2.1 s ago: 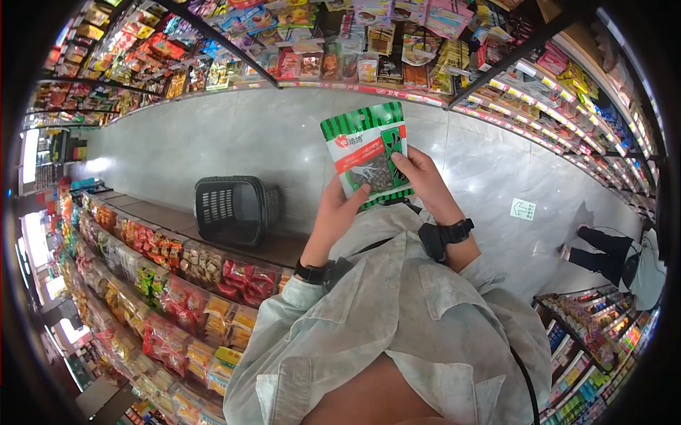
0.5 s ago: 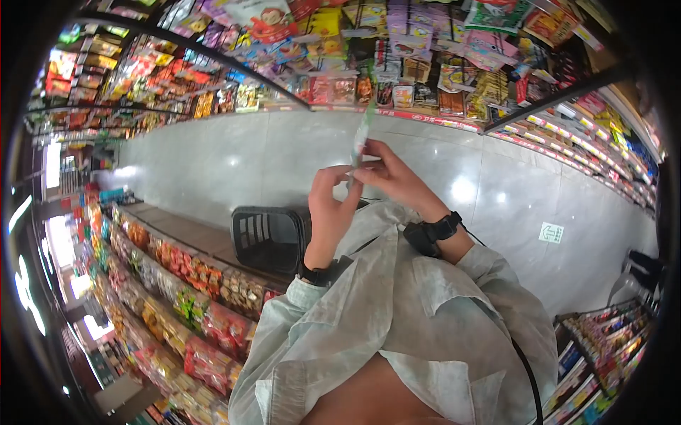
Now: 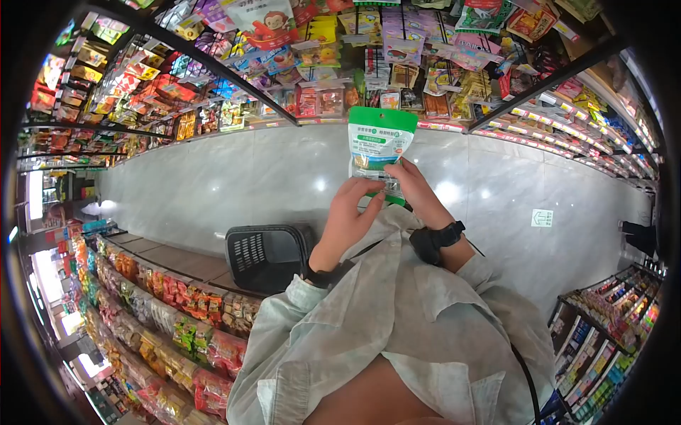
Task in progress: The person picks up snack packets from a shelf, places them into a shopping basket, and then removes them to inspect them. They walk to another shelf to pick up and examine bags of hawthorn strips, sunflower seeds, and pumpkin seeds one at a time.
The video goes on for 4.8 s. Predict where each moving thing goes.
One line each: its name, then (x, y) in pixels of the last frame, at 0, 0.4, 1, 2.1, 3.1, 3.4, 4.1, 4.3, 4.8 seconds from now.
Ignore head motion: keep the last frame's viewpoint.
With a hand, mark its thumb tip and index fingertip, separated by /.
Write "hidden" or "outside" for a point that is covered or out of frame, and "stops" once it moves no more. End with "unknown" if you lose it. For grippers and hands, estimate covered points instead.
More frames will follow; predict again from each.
green-striped white sunflower seed packet: (379, 152) (339, 214) (427, 282) (546, 207) (549, 152) (567, 188) (546, 244) (541, 236) (505, 184)
left hand: (380, 199)/(380, 186) (324, 239)/(322, 228) (401, 278)/(400, 266) (521, 223)/(518, 210) (517, 173)/(515, 167) (533, 205)/(531, 196) (509, 260)/(503, 245) (505, 256)/(499, 242) (487, 213)/(483, 195)
right hand: (389, 165)/(379, 157) (356, 225)/(352, 216) (427, 280)/(427, 267) (525, 248)/(534, 226) (545, 186)/(544, 182) (555, 211)/(553, 206) (529, 246)/(522, 232) (526, 239)/(518, 224) (497, 198)/(494, 172)

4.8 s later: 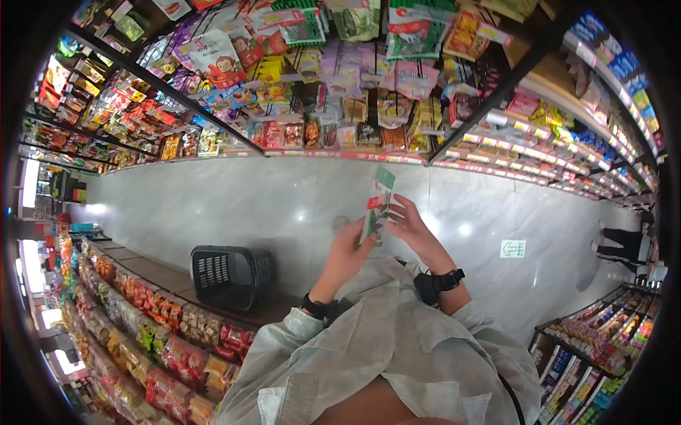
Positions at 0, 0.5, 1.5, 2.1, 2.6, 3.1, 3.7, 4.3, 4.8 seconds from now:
green-striped white sunflower seed packet: (377, 206) (338, 146) (302, 50) (297, 43) (292, 38) (298, 28) stops
left hand: (375, 239)/(373, 221) (337, 182)/(326, 150) (294, 56)/(294, 51) (283, 47)/(288, 42) (282, 39)/(286, 37) (313, 104)/(310, 101) (349, 45)/(339, 34) (350, 25)/(348, 29) (344, 30)/(350, 35)
right hand: (388, 223)/(394, 197) (344, 150)/(341, 146) (320, 47)/(324, 42) (311, 44)/(317, 39) (329, 47)/(327, 48) (384, 89)/(380, 88) (422, 95)/(420, 94) (405, 63)/(404, 63) (389, 48)/(392, 52)

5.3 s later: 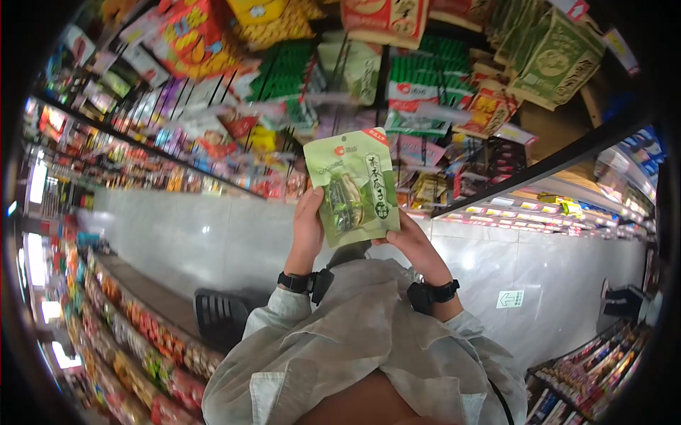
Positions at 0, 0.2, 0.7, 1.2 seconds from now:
pale green sunflower seed packet: (353, 187) (340, 232) (274, 293) (227, 346)
left hand: (317, 190)/(330, 181) (307, 238)/(320, 227) (279, 306)/(288, 294) (242, 351)/(254, 346)
right hand: (389, 231)/(378, 209) (379, 260)/(368, 237) (306, 304)/(301, 275) (245, 358)/(239, 328)

